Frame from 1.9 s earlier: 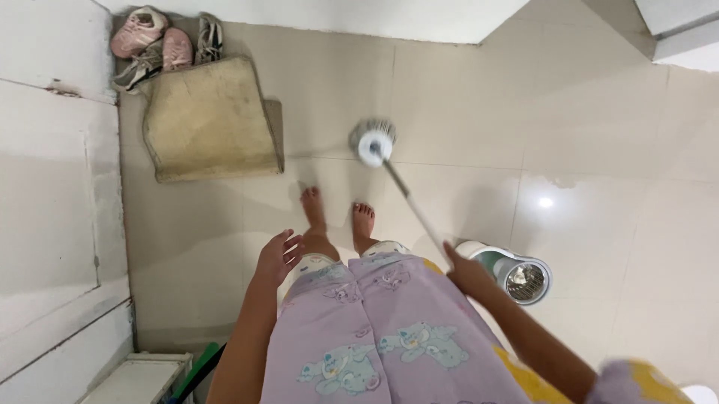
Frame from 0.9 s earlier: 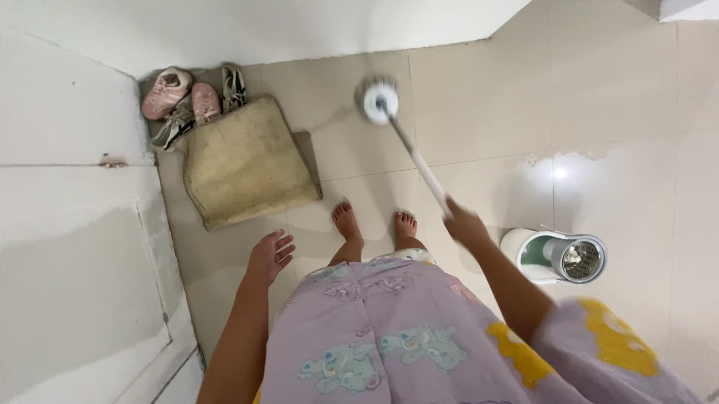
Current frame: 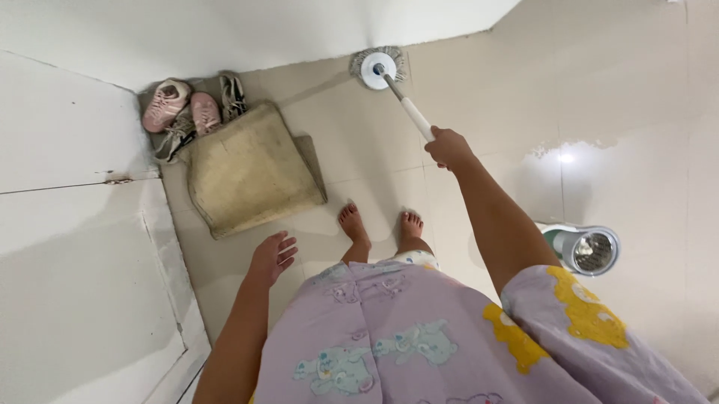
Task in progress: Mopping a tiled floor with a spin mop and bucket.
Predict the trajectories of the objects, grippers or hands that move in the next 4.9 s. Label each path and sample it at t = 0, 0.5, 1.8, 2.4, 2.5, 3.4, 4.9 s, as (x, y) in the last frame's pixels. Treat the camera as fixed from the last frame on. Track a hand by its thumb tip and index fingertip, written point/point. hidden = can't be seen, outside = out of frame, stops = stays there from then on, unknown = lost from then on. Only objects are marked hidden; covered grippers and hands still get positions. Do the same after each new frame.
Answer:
spin mop with white and metal handle: (380, 71) (394, 165) (410, 154) (398, 75) (394, 96) (346, 88) (344, 83)
left hand: (280, 234)/(288, 233) (291, 226)/(297, 227) (302, 227)/(306, 227) (303, 240)/(309, 239) (302, 241)/(307, 241) (283, 241)/(290, 239) (288, 249)/(295, 245)
right hand: (429, 150)/(432, 136) (463, 291)/(466, 267) (474, 278)/(478, 255) (440, 180)/(446, 158) (446, 217)/(447, 193) (405, 171)/(408, 149) (420, 149)/(418, 124)

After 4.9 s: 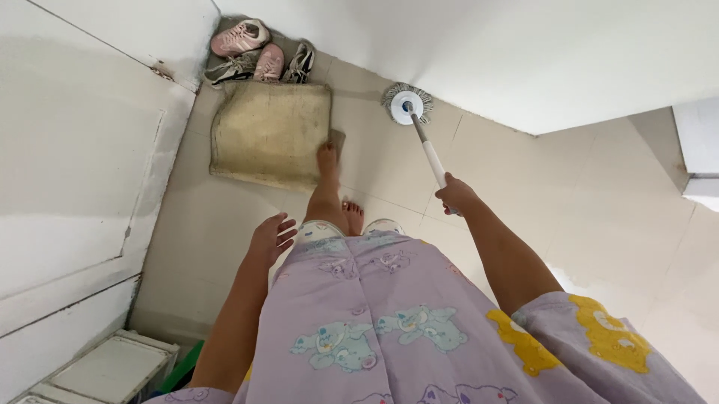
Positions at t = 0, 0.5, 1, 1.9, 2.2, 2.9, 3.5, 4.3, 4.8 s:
spin mop with white and metal handle: (408, 108) (407, 110) (402, 123) (318, 158) (297, 148) (343, 164) (316, 151) (380, 139) (382, 119)
left hand: (281, 215)/(287, 215) (279, 226)/(286, 226) (273, 231)/(280, 229) (277, 224)/(284, 224) (280, 217)/(289, 216) (279, 212)/(288, 214) (255, 202)/(263, 204) (235, 177)/(242, 180) (227, 182)/(235, 186)
right hand: (438, 195)/(447, 175) (440, 196)/(449, 175) (455, 236)/(459, 207) (415, 215)/(409, 199) (390, 197)/(380, 184) (458, 234)/(450, 217) (408, 244)/(407, 229) (390, 239)/(403, 227) (394, 228)/(403, 214)

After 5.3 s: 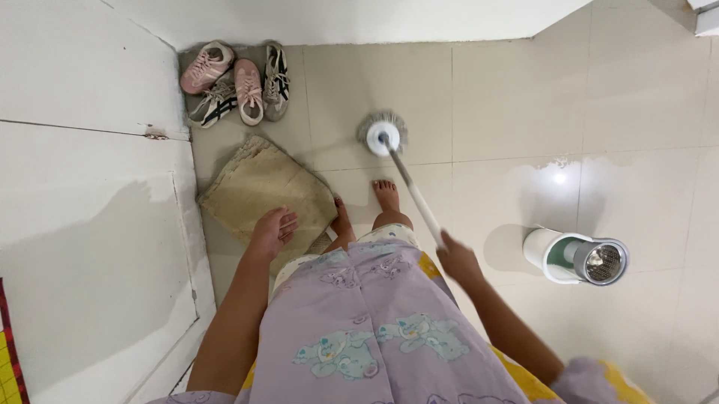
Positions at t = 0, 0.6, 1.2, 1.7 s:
spin mop with white and metal handle: (383, 138) (373, 78) (356, 109) (349, 76)
left hand: (284, 207)/(289, 208) (277, 218)/(284, 218) (273, 212)/(281, 213) (262, 217)/(269, 217)
right hand: (438, 247)/(444, 229) (421, 169)/(425, 152) (404, 211)/(413, 193) (402, 174)/(407, 155)

